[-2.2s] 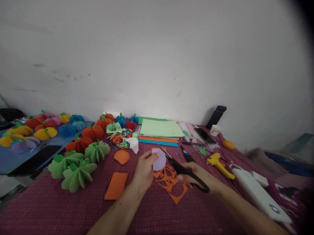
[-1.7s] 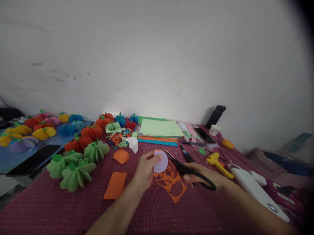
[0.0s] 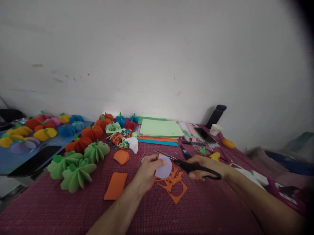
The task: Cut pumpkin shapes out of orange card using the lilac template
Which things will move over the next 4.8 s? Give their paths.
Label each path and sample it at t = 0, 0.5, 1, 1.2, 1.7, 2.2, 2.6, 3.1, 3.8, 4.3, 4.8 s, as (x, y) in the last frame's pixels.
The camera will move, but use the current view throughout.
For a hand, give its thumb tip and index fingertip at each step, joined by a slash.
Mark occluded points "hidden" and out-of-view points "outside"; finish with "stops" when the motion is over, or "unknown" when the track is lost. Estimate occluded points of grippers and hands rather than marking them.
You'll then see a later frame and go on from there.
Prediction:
black-handled scissors: (187, 166) (190, 165) (192, 164) (193, 164) (180, 167) (183, 173) stops
lilac paper template: (164, 166) (164, 168) (165, 170) (165, 170) (161, 160) (159, 159) (165, 154) (164, 154) (164, 155) (166, 153) (164, 156)
orange card pumpkin cutout: hidden hidden hidden hidden hidden hidden hidden hidden (154, 154) (122, 151) (122, 155)
left hand: (168, 162)/(167, 162) (169, 163)/(168, 164) (170, 165)/(170, 166) (170, 165)/(169, 166) (163, 155)/(162, 156) (162, 155)/(160, 155) (161, 153)/(162, 155) (161, 153)/(163, 154) (155, 153)/(154, 154) (122, 151)/(120, 155) (120, 154)/(115, 164)
right hand: (190, 177)/(192, 178) (194, 176)/(194, 178) (196, 176)/(198, 176) (195, 175)/(198, 174) (180, 170)/(180, 163) (162, 161)/(163, 164) (167, 154)/(165, 160) (167, 154)/(164, 158) (166, 153)/(165, 158) (166, 152)/(167, 156) (165, 155)/(166, 159)

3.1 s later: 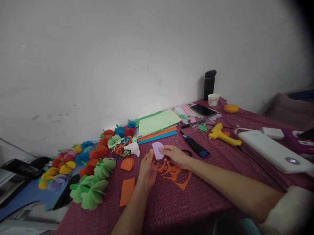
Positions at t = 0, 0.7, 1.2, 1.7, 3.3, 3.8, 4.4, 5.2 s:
orange card pumpkin cutout: hidden (151, 153) (124, 161) (127, 164) stops
orange card rectangle: (128, 191) (128, 191) (128, 191) (128, 191) hidden (154, 147) (159, 148) (160, 149)
left hand: (153, 150)/(158, 150) (149, 152)/(149, 153) (122, 161)/(122, 166) (122, 164)/(121, 174) unknown
right hand: (159, 149)/(159, 154) (159, 148)/(161, 153) (161, 147)/(163, 150) (160, 150)/(162, 154) (161, 148)/(164, 154) (162, 145)/(165, 148) (163, 148)/(165, 150) (162, 149)/(165, 153)

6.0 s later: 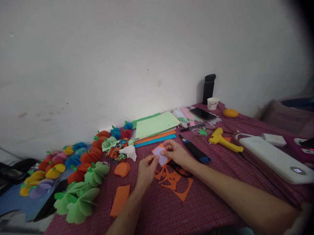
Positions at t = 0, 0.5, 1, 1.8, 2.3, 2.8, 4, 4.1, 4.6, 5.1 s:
lilac paper template: (160, 156) (160, 163) (157, 156) (156, 157) (156, 158) (156, 159) (162, 165) (162, 166) (164, 165) (164, 164)
orange card rectangle: (161, 155) (159, 161) (156, 155) (155, 154) (155, 156) (155, 156) (157, 162) (157, 163) (159, 162) (160, 161)
left hand: (159, 157)/(160, 162) (161, 163)/(163, 165) (158, 158)/(159, 161) (155, 155)/(159, 156) (157, 156)/(160, 158) (157, 157)/(160, 160) (165, 162)/(167, 166) (165, 163)/(167, 167) (163, 161)/(168, 170) (164, 164)/(168, 175)
right hand: (161, 153)/(164, 146) (160, 159)/(161, 151) (161, 152)/(162, 151) (159, 160)/(162, 165) (161, 162)/(163, 166) (163, 151)/(161, 148) (161, 157)/(156, 155) stops

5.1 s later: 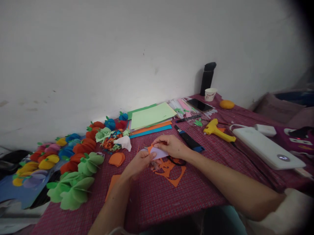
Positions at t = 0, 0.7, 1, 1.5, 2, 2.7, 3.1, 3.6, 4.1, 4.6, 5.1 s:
lilac paper template: (158, 153) (151, 146) (148, 144) (149, 145) (150, 146) (151, 146) (151, 146) (152, 147) stops
orange card rectangle: (155, 151) (149, 144) (146, 142) (147, 143) (149, 144) (149, 144) (149, 143) (151, 144) stops
left hand: (158, 154)/(162, 163) (151, 146)/(156, 150) (147, 144)/(153, 146) (148, 144)/(154, 147) (151, 146)/(156, 149) (151, 146)/(157, 150) (151, 146)/(156, 149) (152, 147)/(157, 150) (154, 148)/(156, 144) (152, 148)/(154, 144) (154, 148)/(155, 147)
right hand: (155, 145)/(152, 145) (158, 139)/(157, 139) (158, 141)/(156, 143) (156, 142)/(156, 145) (156, 144)/(157, 146) (156, 144)/(157, 147) (156, 144)/(158, 147) (157, 144)/(157, 137) (156, 145)/(158, 138) (155, 151)/(158, 153) (154, 153)/(159, 155)

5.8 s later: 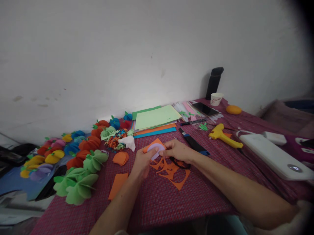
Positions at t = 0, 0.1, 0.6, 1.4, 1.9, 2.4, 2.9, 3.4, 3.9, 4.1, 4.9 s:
black-handled scissors: (177, 161) (177, 161) (177, 161) (177, 161) (177, 161) (171, 156) (167, 145) (152, 151) (147, 156) (146, 156) (149, 154)
lilac paper template: (156, 150) (156, 150) (154, 150) (157, 151) (148, 147) (139, 144) (134, 143) (131, 144) (134, 145) stops
orange card rectangle: (156, 147) (155, 147) (153, 147) (156, 147) (146, 145) (138, 142) (132, 142) (129, 142) (132, 143) stops
left hand: (159, 148)/(160, 147) (159, 148)/(160, 147) (157, 147)/(158, 148) (159, 148)/(160, 150) (150, 144)/(150, 143) (141, 141)/(141, 139) (134, 140)/(134, 138) (132, 140)/(132, 139) (134, 141)/(135, 139) stops
right hand: (160, 155)/(164, 157) (160, 155)/(164, 157) (157, 158)/(159, 161) (155, 162)/(157, 164) (164, 158)/(163, 157) (180, 158)/(176, 149) (169, 156)/(164, 145) (160, 161)/(155, 153) (157, 163)/(152, 155) (157, 162)/(151, 155) (158, 162)/(154, 156)

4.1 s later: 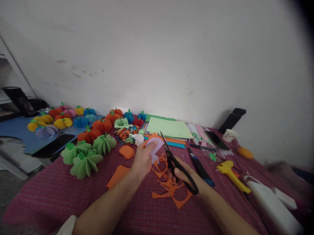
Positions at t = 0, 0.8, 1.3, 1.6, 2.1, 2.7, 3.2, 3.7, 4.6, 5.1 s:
black-handled scissors: (172, 160) (172, 160) (173, 160) (176, 161) (176, 161) (176, 161) (176, 160) (180, 162) (187, 166) (187, 168)
lilac paper template: (155, 145) (155, 145) (155, 145) (156, 145) (156, 147) (157, 149) (158, 149) (159, 150) (162, 153) (164, 156)
orange card rectangle: (154, 142) (154, 143) (154, 142) (155, 143) (156, 144) (156, 145) (157, 146) (158, 147) (160, 149) (162, 153)
left hand: (158, 141)/(157, 140) (158, 142)/(157, 141) (158, 142)/(157, 141) (158, 142)/(157, 141) (160, 144)/(160, 143) (161, 145)/(161, 145) (161, 145)/(161, 145) (162, 147)/(163, 146) (166, 151)/(167, 151) (169, 156)/(170, 154)
right hand: (174, 170)/(166, 161) (173, 170)/(167, 163) (175, 170)/(173, 171) (177, 172)/(174, 172) (178, 171)/(168, 159) (177, 171)/(168, 156) (178, 172)/(168, 161) (182, 172)/(176, 170) (193, 179)/(176, 167) (193, 181)/(182, 178)

